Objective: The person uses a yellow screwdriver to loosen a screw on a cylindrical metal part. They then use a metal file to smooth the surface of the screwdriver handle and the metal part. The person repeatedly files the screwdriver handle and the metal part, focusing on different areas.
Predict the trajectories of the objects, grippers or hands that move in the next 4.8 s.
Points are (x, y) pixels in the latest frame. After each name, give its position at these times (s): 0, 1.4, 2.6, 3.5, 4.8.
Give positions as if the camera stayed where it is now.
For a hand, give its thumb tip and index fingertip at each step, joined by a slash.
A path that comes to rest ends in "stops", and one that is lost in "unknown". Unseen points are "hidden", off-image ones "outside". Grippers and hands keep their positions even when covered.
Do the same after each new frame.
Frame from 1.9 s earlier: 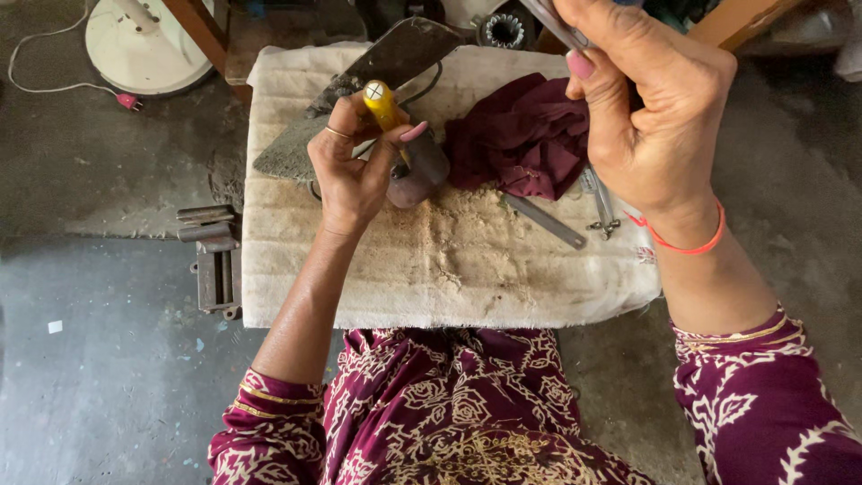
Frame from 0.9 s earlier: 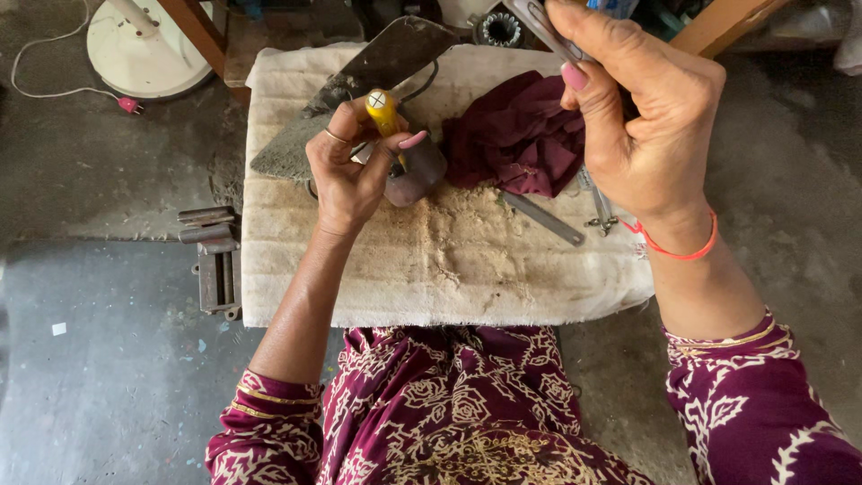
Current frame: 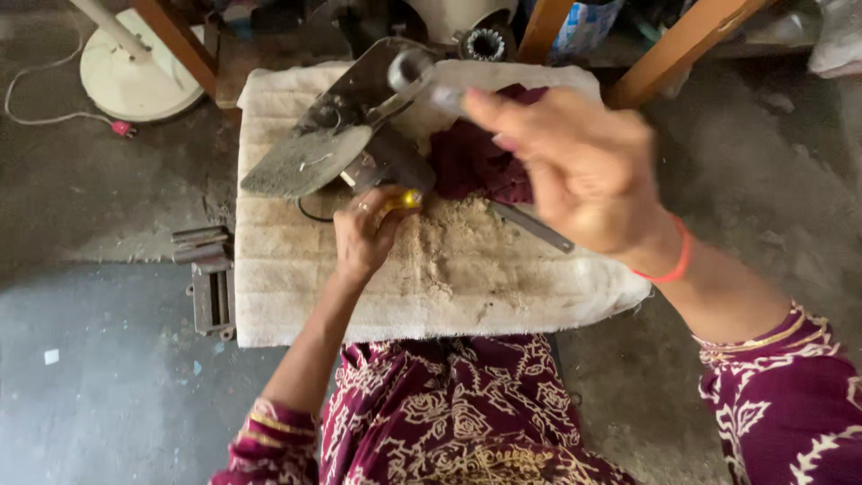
yellow-handled screwdriver: (393, 203) (383, 159) (387, 157) (393, 160) (391, 165)
silver offset ring wrench: (492, 119) (576, 92) (562, 97) (550, 95) (541, 104)
left hand: (418, 190)/(416, 175) (394, 159)/(383, 135) (398, 157)/(391, 135) (394, 162)/(392, 136) (393, 169)/(393, 146)
right hand: (507, 106)/(468, 91) (569, 92)/(570, 64) (553, 97)/(553, 68) (541, 92)/(535, 68) (530, 106)/(523, 81)

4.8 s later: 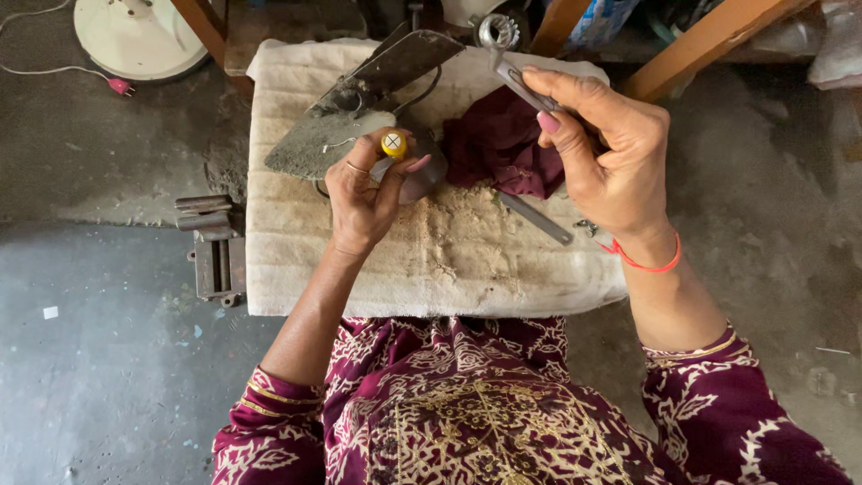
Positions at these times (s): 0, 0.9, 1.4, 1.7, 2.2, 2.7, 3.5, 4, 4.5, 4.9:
silver offset ring wrench: (552, 108) (545, 117) (498, 141) (543, 169) (456, 139) (451, 164) (557, 112) (546, 112) (525, 128) (462, 143)
left hand: (402, 160)/(404, 138) (398, 161)/(393, 141) (404, 160)/(400, 139) (404, 167)/(401, 142) (405, 163)/(402, 143) (411, 176)/(403, 150) (401, 155)/(398, 132) (402, 150)/(398, 127) (408, 155)/(404, 132) (409, 156)/(407, 140)
right hand: (542, 109)/(537, 86) (539, 124)/(532, 98) (478, 133)/(431, 118) (479, 154)/(434, 144) (474, 157)/(419, 141) (476, 176)/(429, 159) (559, 109)/(548, 83) (545, 112)/(535, 81) (470, 136)/(431, 115) (489, 147)/(442, 134)

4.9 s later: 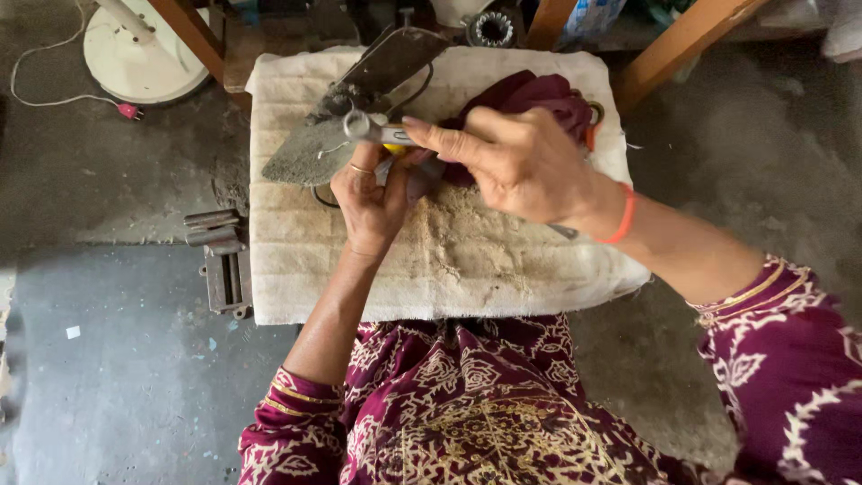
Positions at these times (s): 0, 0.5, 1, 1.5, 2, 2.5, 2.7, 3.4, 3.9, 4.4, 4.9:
yellow-handled screwdriver: (397, 152) (405, 151) (410, 148) (420, 233) (428, 241) stops
silver offset ring wrench: (448, 141) (548, 133) (505, 81) (534, 148) (507, 177) stops
left hand: (401, 157)/(398, 142) (406, 155)/(396, 132) (412, 158)/(411, 133) (428, 242)/(424, 216) (427, 231)/(426, 210) (342, 140)/(338, 134) (362, 122)/(364, 123) (416, 93)/(416, 102) (399, 94)/(398, 106) (408, 109)/(407, 104) (400, 121)/(378, 83)
right hand: (475, 144)/(427, 134) (525, 144)/(472, 132) (492, 94)/(450, 70) (527, 146)/(521, 113) (454, 193)/(479, 150) (384, 196)/(427, 134) (397, 195)/(423, 141) (384, 190)/(442, 146) (406, 184)/(433, 142) (405, 190)/(424, 152) (411, 176)/(420, 138)

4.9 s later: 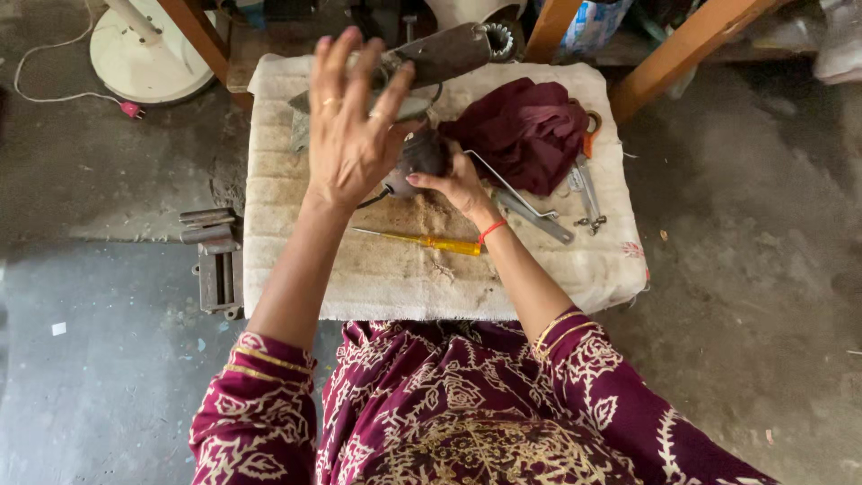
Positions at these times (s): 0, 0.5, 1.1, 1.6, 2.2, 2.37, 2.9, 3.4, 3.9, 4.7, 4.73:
cylindrical motor with dusty fan blades: (414, 144) (414, 140) (420, 129) (422, 129) (429, 126) (437, 125) (434, 126) (445, 134) (418, 146) (412, 143) (412, 143)
left hand: (406, 120)/(385, 81) (387, 191)/(374, 178) (384, 162)/(377, 146) (386, 153)/(389, 152) (401, 164)/(400, 164) (405, 165)/(405, 165) (445, 185)/(444, 181) (460, 197)/(459, 186) (457, 205)/(459, 179) (438, 242)/(428, 208) (437, 248)/(432, 216)
right hand: (416, 177)/(426, 141) (445, 156)/(455, 130) (405, 181)/(454, 132) (416, 186)/(445, 145) (430, 188)/(466, 138) (479, 176)/(504, 150) (508, 168)/(520, 152) (487, 48)/(516, 60) (424, 83)/(441, 68) (520, 102)/(542, 79) (520, 118)/(538, 100)

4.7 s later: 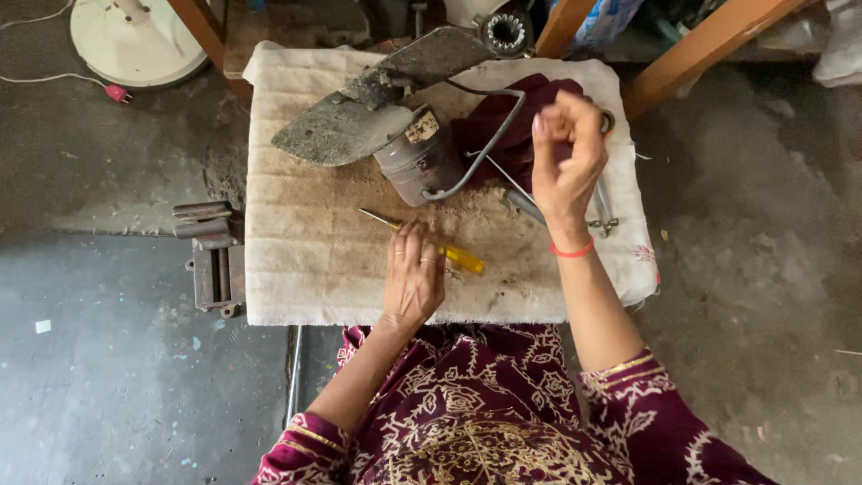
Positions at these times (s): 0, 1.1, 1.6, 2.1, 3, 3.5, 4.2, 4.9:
yellow-handled screwdriver: (431, 245) (394, 143) (395, 137) (383, 130) (384, 117) (384, 116) stops
silver offset ring wrench: (513, 183) (513, 183) (513, 183) (513, 183) (464, 118) (412, 49) (421, 46) (430, 43)
left hand: (441, 254)/(438, 222) (392, 145)/(386, 126) (399, 135)/(386, 126) (383, 122)/(372, 113) (396, 114)/(380, 107) (394, 115)/(379, 105) (401, 119)/(384, 110) (407, 117)/(395, 108)
right hand: (533, 126)/(551, 107) (515, 200)/(524, 186) (514, 200)/(522, 186) (514, 202)/(521, 188) (454, 24)/(458, 20) (418, 32)/(417, 38) (448, 9)/(451, 19) (430, 51)/(418, 44)

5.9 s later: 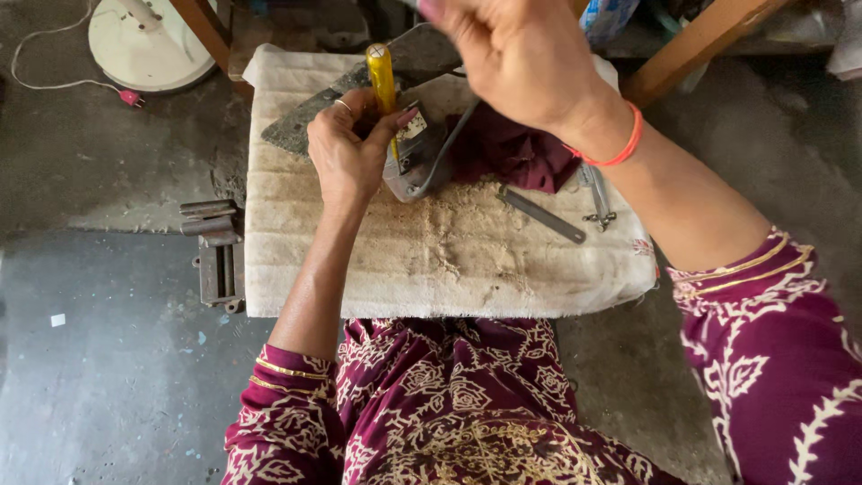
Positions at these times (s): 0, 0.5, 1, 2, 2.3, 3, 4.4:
yellow-handled screwdriver: (388, 108) (395, 107) (398, 110) (398, 135) (399, 133) (419, 184) (384, 122)
silver offset ring wrench: (430, 50) (434, 57) (440, 68) (529, 190) (523, 208) stops
left hand: (408, 112)/(389, 109) (416, 114)/(393, 105) (417, 114)/(395, 99) (414, 141)/(395, 121) (423, 133)/(394, 126) (418, 171)/(405, 157) (390, 108)/(375, 101)
right hand: (435, 26)/(423, 23) (481, 2)/(491, 24) (457, 34)/(450, 38) (540, 202)/(530, 181) (525, 219)/(525, 202) (524, 211)/(528, 205) (521, 212)/(526, 207)

